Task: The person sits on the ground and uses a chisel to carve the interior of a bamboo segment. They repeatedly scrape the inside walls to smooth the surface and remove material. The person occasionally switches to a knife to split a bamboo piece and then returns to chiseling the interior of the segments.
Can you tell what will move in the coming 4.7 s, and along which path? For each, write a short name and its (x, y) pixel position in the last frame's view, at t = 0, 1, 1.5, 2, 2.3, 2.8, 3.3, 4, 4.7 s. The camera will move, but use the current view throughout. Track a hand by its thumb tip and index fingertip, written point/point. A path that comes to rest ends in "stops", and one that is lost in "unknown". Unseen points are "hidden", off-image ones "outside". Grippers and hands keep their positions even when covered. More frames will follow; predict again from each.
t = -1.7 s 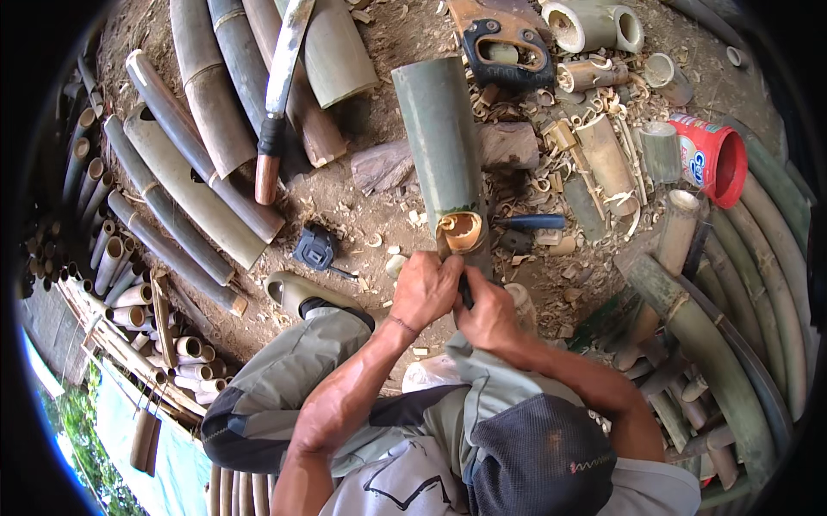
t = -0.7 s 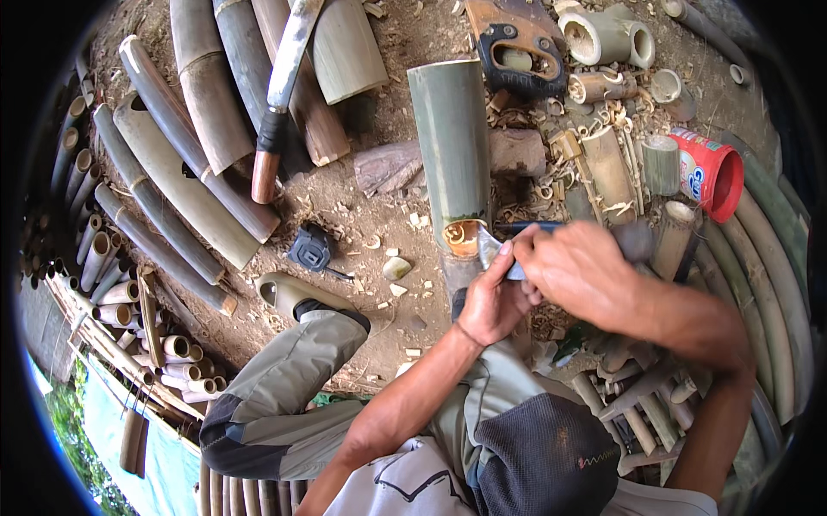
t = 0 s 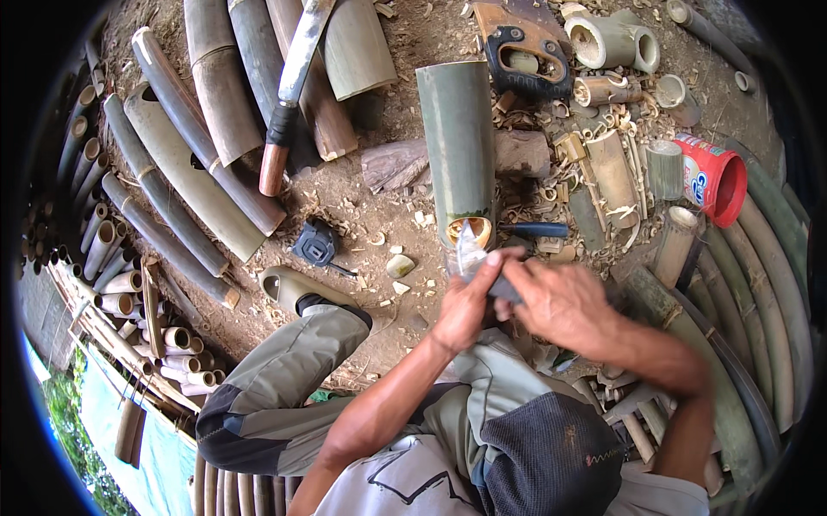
short carving knife with dark handle: (509, 289) (516, 265) (545, 268) (518, 286) (498, 283) (500, 277) (520, 198) (520, 191) (412, 280)
left hand: (489, 254)/(516, 258) (496, 248)/(515, 262) (502, 246)/(532, 243) (498, 253)/(522, 254) (486, 257)/(501, 277) (496, 253)/(495, 268) (458, 217)/(490, 209) (449, 227)/(484, 235) (400, 311)/(389, 288)
right hand: (513, 297)/(513, 268) (532, 278)/(528, 272) (534, 286)/(534, 259) (518, 298)/(526, 272) (506, 298)/(506, 281) (501, 289)/(501, 259) (500, 242)/(502, 238) (495, 238)/(498, 229) (420, 257)/(411, 272)

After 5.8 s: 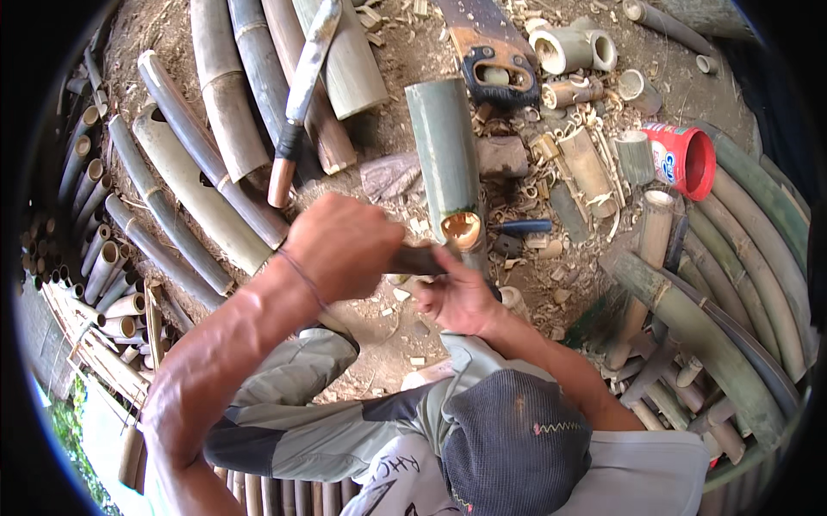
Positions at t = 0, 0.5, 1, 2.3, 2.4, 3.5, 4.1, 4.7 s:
short carving knife with dark handle: (411, 261) (471, 284) (454, 291) (444, 294) (449, 296) (441, 280) (430, 241) (432, 205)
left hand: (373, 265)/(370, 256) (455, 330)/(444, 306) (430, 333)/(428, 301) (413, 329)/(413, 311) (413, 328)/(414, 310) (454, 318)/(443, 306) (404, 252)/(393, 251) (445, 217)/(436, 215)
right hand: (442, 246)/(420, 248) (463, 269)/(455, 276) (453, 277)/(444, 280) (445, 283)/(435, 286) (447, 283)/(437, 285) (438, 271)/(441, 286) (444, 229)/(428, 239) (476, 218)/(461, 224)

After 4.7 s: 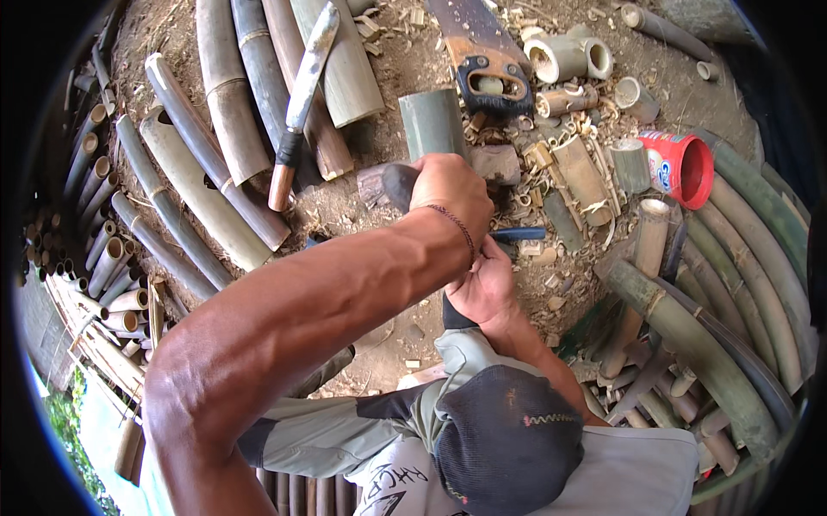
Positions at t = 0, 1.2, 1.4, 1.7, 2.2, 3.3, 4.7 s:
short carving knife with dark handle: (437, 206) (430, 263) (413, 259) (433, 199) (490, 280) (497, 239) (521, 268)
left hand: (447, 218)/(440, 216) (431, 293)/(422, 283) (390, 265)/(384, 259) (440, 213)/(432, 211) (489, 344)/(448, 310) (480, 229)/(495, 231) (491, 247)/(516, 246)
right hand: (480, 222)/(463, 226) (426, 259)/(428, 265) (427, 246)/(417, 244) (474, 227)/(457, 227) (484, 291)/(474, 266) (506, 254)/(504, 245) (526, 281)/(521, 255)

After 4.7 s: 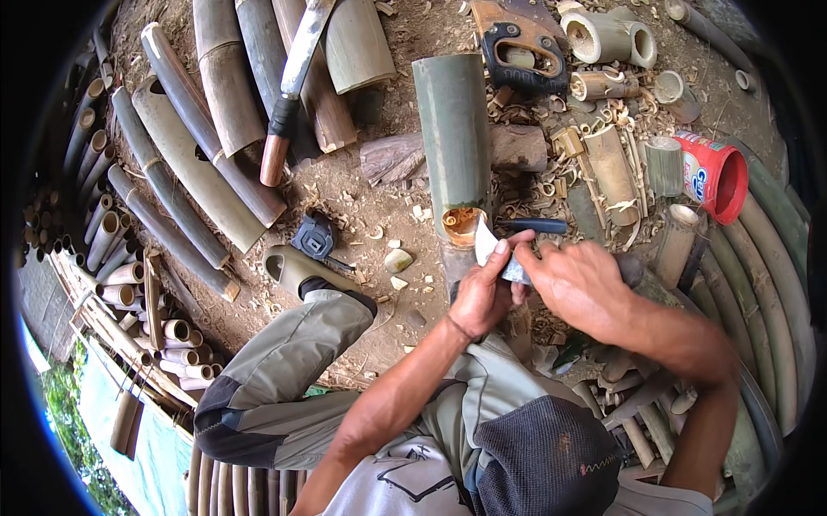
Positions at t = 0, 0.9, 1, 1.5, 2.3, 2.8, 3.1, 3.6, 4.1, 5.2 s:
short carving knife with dark handle: (532, 270) (512, 268) (495, 277) (513, 261) (509, 248) (517, 222) (494, 277) (406, 253) (469, 198) (457, 286)
left hand: (500, 244)/(528, 242) (495, 246)/(519, 252) (485, 252)/(501, 272) (504, 244)/(511, 258) (500, 228)/(516, 241) (454, 247)/(494, 247) (482, 345)/(472, 289) (371, 276)/(364, 256) (461, 217)/(455, 208) (421, 312)/(419, 293)
right hand: (537, 284)/(533, 255) (529, 280)/(527, 265) (510, 295)/(503, 278) (510, 282)/(508, 249) (520, 266)/(517, 244) (492, 241)/(505, 236) (489, 270)/(483, 274) (423, 231)/(399, 245) (496, 223)/(473, 221) (461, 261)/(445, 272)

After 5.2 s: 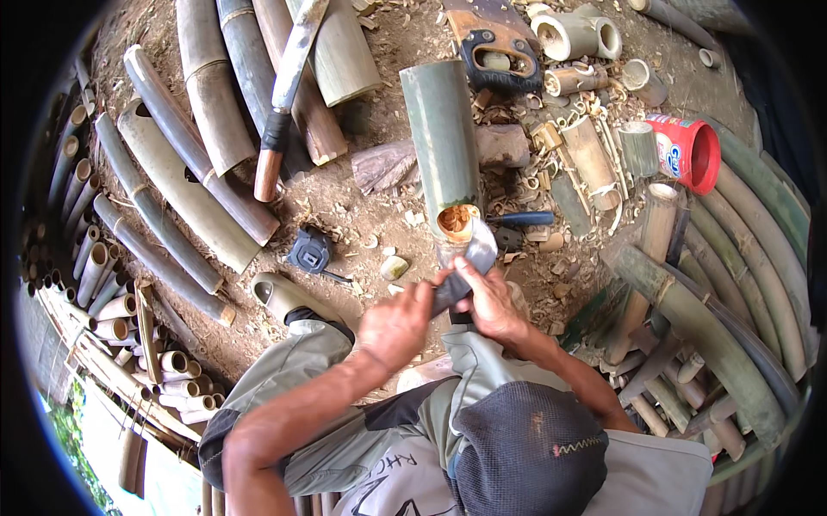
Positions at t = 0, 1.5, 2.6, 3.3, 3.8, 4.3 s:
short carving knife with dark handle: (456, 284) (465, 281) (432, 277) (425, 267) (427, 188) (498, 284)
left hand: (423, 313)/(419, 295) (435, 318)/(431, 297) (391, 306)/(393, 291) (435, 301)/(423, 290) (435, 201)/(423, 202) (486, 331)/(448, 294)
right hand: (458, 258)/(443, 271) (464, 263)/(449, 273) (442, 270)/(427, 272) (420, 266)/(426, 280) (475, 214)/(456, 206) (514, 268)/(489, 257)

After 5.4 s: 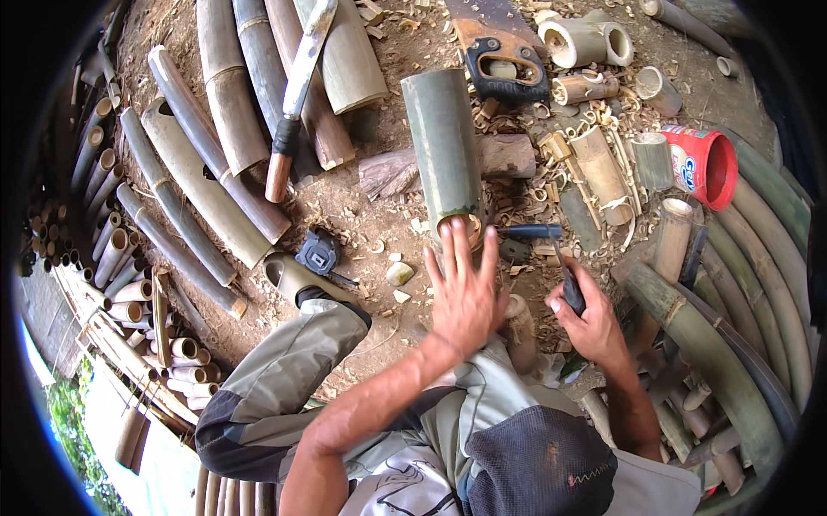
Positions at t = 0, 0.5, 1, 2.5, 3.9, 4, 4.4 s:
short carving knife with dark handle: (569, 280) (528, 244) (468, 281) (502, 278) (493, 285) (469, 293) (521, 270)
left hand: (507, 286)/(493, 230) (495, 235)/(523, 244) (469, 262)/(469, 297) (489, 256)/(506, 273) (484, 260)/(500, 266) (475, 266)/(481, 273) (496, 247)/(527, 245)
right hand: (558, 300)/(560, 262) (532, 264)/(533, 252) (469, 303)/(473, 288) (513, 297)/(513, 278) (506, 299)/(505, 281) (480, 312)/(478, 280) (527, 279)/(523, 255)

